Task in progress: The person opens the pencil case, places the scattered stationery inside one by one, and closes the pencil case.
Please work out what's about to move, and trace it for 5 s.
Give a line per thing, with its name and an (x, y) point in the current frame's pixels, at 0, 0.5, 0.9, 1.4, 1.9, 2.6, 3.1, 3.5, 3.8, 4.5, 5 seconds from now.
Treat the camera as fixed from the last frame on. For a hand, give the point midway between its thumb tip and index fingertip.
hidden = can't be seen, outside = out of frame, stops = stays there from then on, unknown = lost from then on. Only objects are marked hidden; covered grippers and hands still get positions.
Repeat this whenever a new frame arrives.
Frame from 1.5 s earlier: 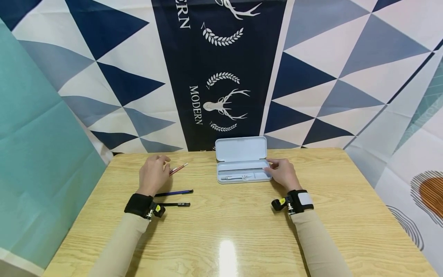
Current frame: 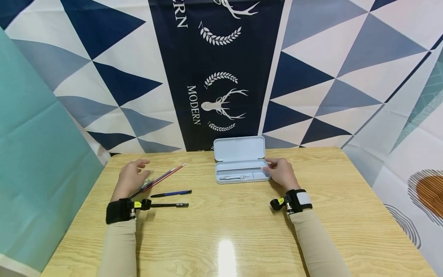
small white and green eraser: (147, 182) (147, 182) (147, 182) (146, 182) (145, 181) (146, 181) (146, 172) (144, 161) (144, 158) (161, 159) (177, 162)
left hand: (157, 167) (154, 174) (152, 177) (151, 182) (151, 183) (151, 182) (155, 173) (150, 162) (149, 159) (166, 160) (183, 162)

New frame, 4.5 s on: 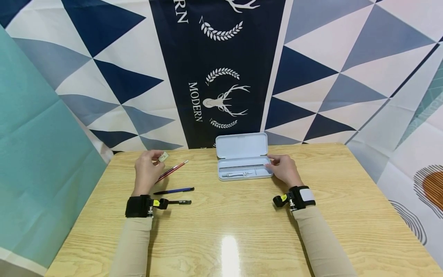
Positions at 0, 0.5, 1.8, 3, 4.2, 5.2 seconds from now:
small white and green eraser: (163, 157) (179, 160) (192, 166) (219, 160) (254, 159) (262, 166)
left hand: (168, 158) (185, 160) (199, 165) (224, 160) (260, 159) (269, 167)

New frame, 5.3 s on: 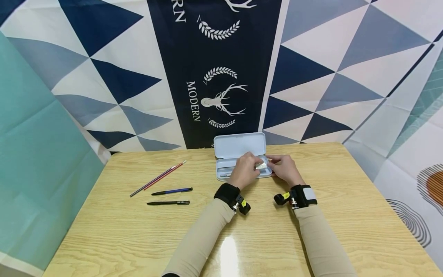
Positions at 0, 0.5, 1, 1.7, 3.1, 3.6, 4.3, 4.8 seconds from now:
left hand: (267, 167) (268, 167) (266, 171) (266, 171) (259, 168) (240, 170) (216, 170) (207, 172)

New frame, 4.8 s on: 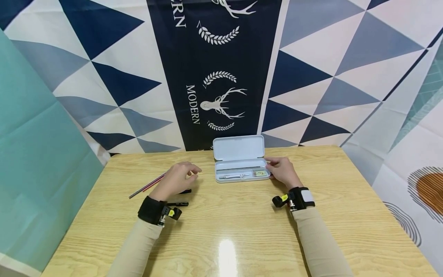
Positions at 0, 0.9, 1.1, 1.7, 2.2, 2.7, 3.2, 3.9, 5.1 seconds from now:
dark blue-gray pencil: (151, 183) (151, 183) (151, 183) (151, 183) (151, 183) (151, 183) (152, 181) (153, 180) (152, 161)
left hand: (206, 174) (179, 169) (176, 168) (154, 170) (149, 182) (148, 187) (147, 188) (148, 188) (148, 172)

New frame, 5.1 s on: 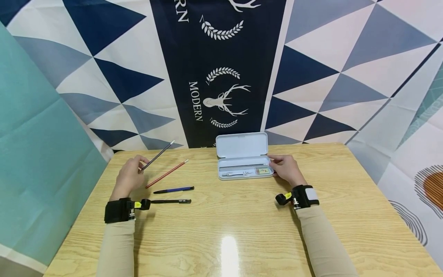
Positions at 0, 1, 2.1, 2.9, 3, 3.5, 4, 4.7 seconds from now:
dark blue-gray pencil: (154, 158) (162, 154) (193, 156) (218, 160) (220, 160) (232, 157) (238, 154) (243, 158)
left hand: (151, 169) (157, 163) (188, 161) (212, 162) (213, 162) (224, 160) (231, 158) (237, 161)

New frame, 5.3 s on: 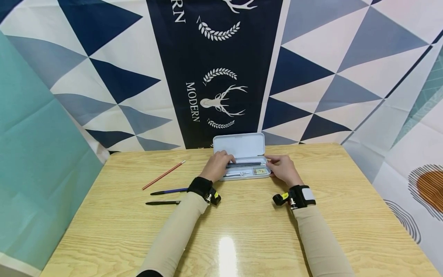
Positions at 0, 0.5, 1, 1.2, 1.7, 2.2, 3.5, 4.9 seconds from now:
left hand: (238, 165) (236, 165) (236, 165) (237, 164) (238, 158) (229, 158) (191, 168) (167, 176)

